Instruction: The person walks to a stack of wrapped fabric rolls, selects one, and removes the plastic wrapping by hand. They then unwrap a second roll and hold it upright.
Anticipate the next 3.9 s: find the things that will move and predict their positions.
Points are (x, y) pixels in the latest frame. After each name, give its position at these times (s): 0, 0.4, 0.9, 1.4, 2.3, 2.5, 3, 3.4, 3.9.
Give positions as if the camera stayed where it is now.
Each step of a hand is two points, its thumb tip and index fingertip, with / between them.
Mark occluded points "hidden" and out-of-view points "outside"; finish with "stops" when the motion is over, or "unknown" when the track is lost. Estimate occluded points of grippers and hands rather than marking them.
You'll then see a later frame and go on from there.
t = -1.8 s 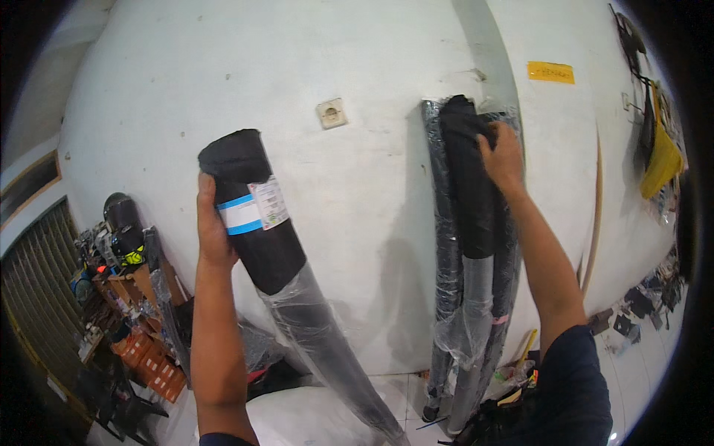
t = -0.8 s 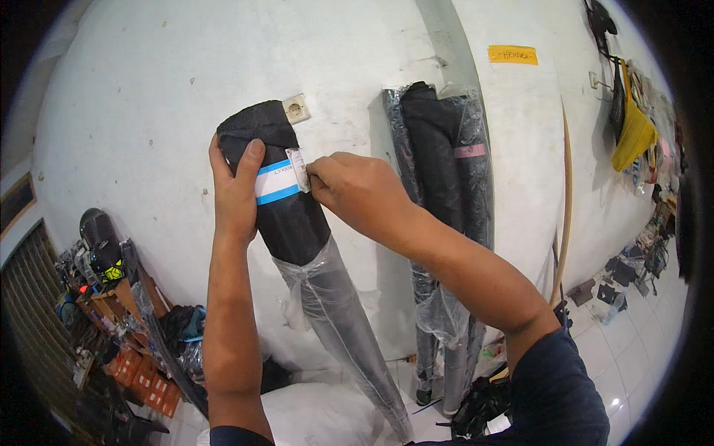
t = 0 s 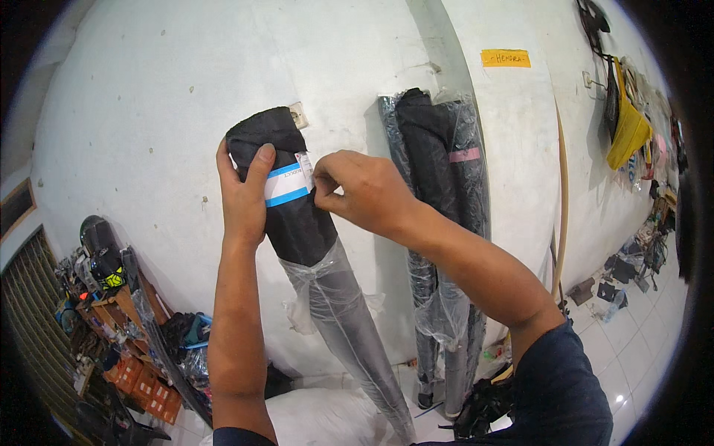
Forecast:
black fabric roll: (318, 277) (313, 276) (287, 288) (273, 289) (270, 284) (284, 283) (289, 275) (292, 277) (305, 264)
clear plastic wrapping: (348, 329) (346, 325) (328, 340) (320, 345) (307, 337) (319, 334) (319, 324) (311, 321) (322, 303)
blue and white paper label: (288, 182) (281, 186) (254, 201) (230, 206) (220, 214) (234, 212) (237, 200) (256, 175) (341, 96)
left hand: (268, 145)/(238, 138) (251, 149)/(236, 137) (192, 173)/(231, 140) (237, 256)/(233, 216) (182, 229)/(198, 220) (195, 239)/(202, 226) (209, 234)/(191, 180) (197, 171)/(238, 163) (248, 142)/(290, 148)
right hand: (327, 184)/(330, 174) (328, 176)/(331, 160) (290, 154)/(292, 159) (236, 136)/(247, 125) (502, 354)/(507, 347) (494, 321)/(499, 314) (262, 198)/(278, 172) (259, 168)/(263, 171) (353, 89)/(354, 89)

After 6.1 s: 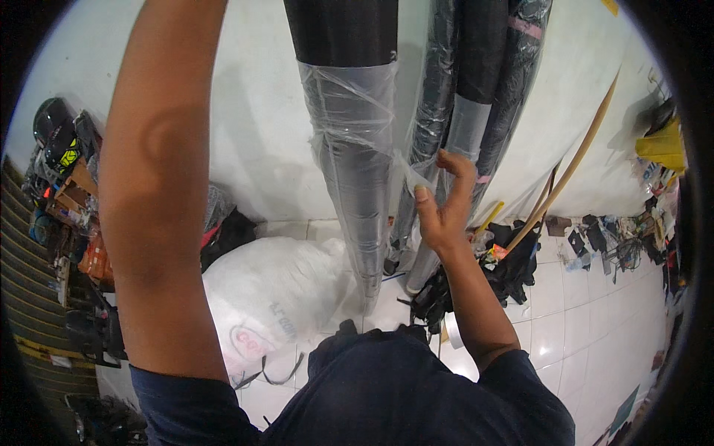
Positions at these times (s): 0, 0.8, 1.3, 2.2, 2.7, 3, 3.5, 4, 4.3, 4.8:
black fabric roll: (350, 111) (303, 89) (306, 95) (294, 103) (317, 96) (321, 100) (332, 93) (304, 96) (300, 98) (305, 103)
clear plastic wrapping: (359, 167) (336, 164) (338, 167) (327, 164) (334, 174) (340, 184) (347, 177) (328, 174) (330, 182) (335, 191)
right hand: (409, 178)/(430, 161) (339, 135)/(328, 119) (336, 126)/(342, 113) (339, 132)/(349, 110) (326, 159)/(360, 77) (333, 163)/(356, 81) (339, 150)/(355, 77) (332, 157)/(324, 137) (341, 149)/(329, 132) (355, 159)/(352, 138)

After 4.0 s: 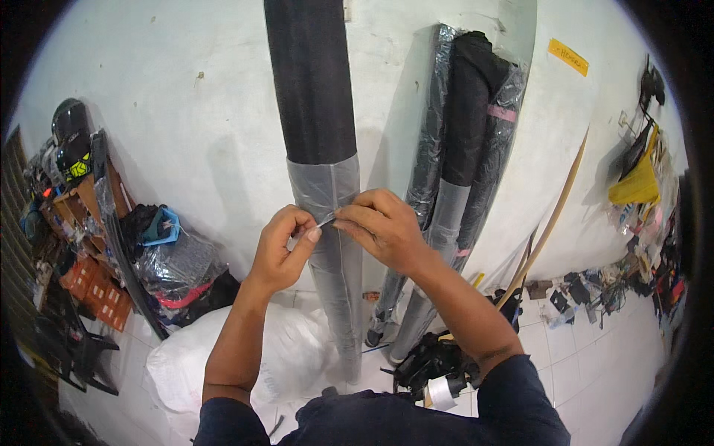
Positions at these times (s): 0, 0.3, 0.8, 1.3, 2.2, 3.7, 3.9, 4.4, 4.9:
black fabric roll: (324, 178) (321, 180) (325, 185) (321, 184) (329, 182) (346, 199) (340, 206) (340, 205) (351, 203)
clear plastic wrapping: (332, 245) (335, 252) (348, 258) (349, 248) (359, 250) (390, 258) (383, 263) (365, 287) (378, 277)
left hand: (316, 233)/(311, 233) (323, 234)/(312, 233) (332, 229)/(333, 220) (279, 213)/(273, 209) (335, 218)/(337, 196) (336, 237)/(328, 245) (306, 244)/(302, 251) (309, 281)/(303, 269) (354, 185)/(342, 168)
right hand: (346, 231)/(343, 215) (354, 225)/(347, 211) (364, 233)/(365, 217) (394, 209)/(400, 202) (380, 194)/(378, 184) (369, 241)/(388, 253) (392, 252)/(403, 259) (382, 270)/(375, 271) (402, 267)/(385, 273)

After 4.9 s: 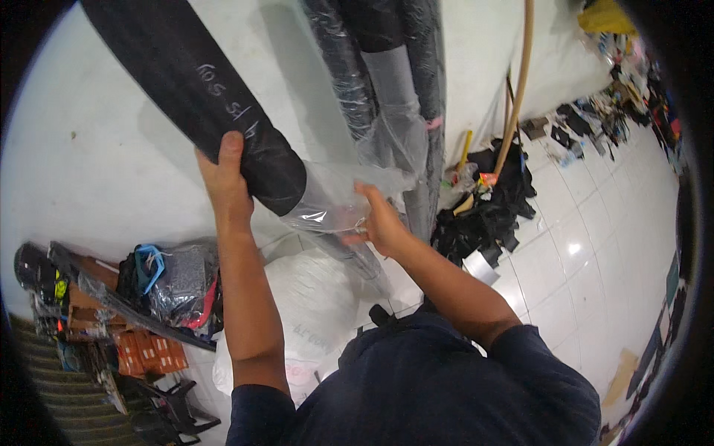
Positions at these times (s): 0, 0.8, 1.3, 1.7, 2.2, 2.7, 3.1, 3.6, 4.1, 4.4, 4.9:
black fabric roll: (251, 151) (219, 288) (310, 407) (388, 414) (419, 428) (483, 443) (454, 401) outside outside outside outside
clear plastic wrapping: (340, 206) (367, 280) (372, 308) (393, 319) (395, 333) (429, 359) (425, 400) outside outside hidden hidden
left hand: (232, 135)/(220, 119) (263, 287)/(188, 283) (245, 426)/(221, 408) outside/(269, 445) outside unknown
right hand: (360, 183)/(349, 194) (373, 268)/(379, 269) (383, 282)/(393, 287) (402, 294)/(411, 297) (401, 316)/(388, 330) (430, 338)/(417, 352) (455, 390)/(416, 406) outside outside outside outside

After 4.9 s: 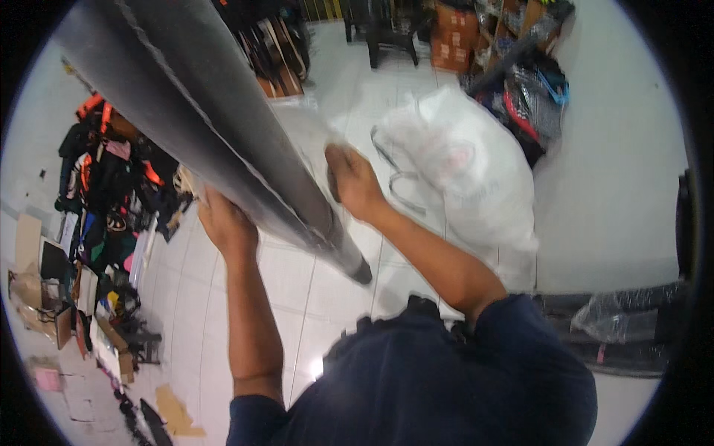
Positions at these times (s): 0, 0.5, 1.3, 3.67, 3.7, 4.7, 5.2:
black fabric roll: (245, 151) (272, 171) (269, 241) (243, 234) (240, 230) (258, 213) (247, 198)
clear plastic wrapping: (245, 151) (272, 172) (284, 228) (252, 224) (249, 222) (274, 220) (247, 192)
left hand: (219, 184)/(235, 175) (335, 237)/(283, 200) (327, 263)/(299, 246) (264, 275)/(241, 263) (266, 275)/(243, 261) (320, 282)/(324, 283) (205, 268)/(216, 256)
right hand: (326, 160)/(327, 178) (335, 173)/(330, 193) (315, 201)/(325, 195) (285, 158)/(273, 179) (286, 155)/(273, 176) (363, 184)/(359, 206) (313, 77)/(293, 97)

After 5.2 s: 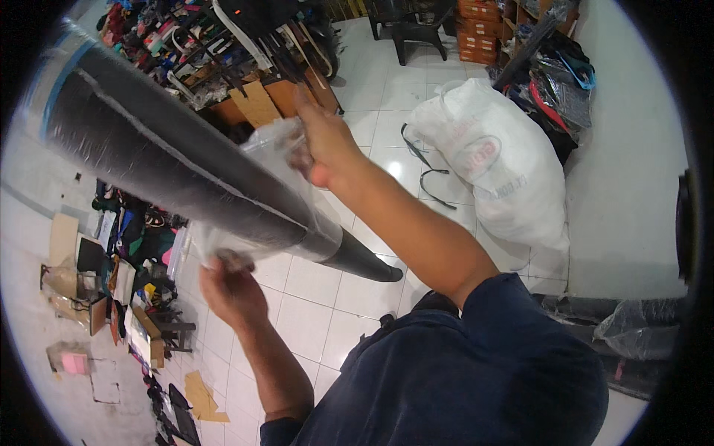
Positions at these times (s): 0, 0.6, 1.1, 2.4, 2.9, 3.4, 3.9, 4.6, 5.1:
black fabric roll: (245, 201) (222, 160) (197, 130) (153, 225) (176, 181) (191, 156) (172, 197) (231, 118) (245, 126)
clear plastic wrapping: (245, 195) (190, 105) (189, 72) (119, 209) (132, 171) (166, 193) (145, 238) (219, 192) (232, 174)

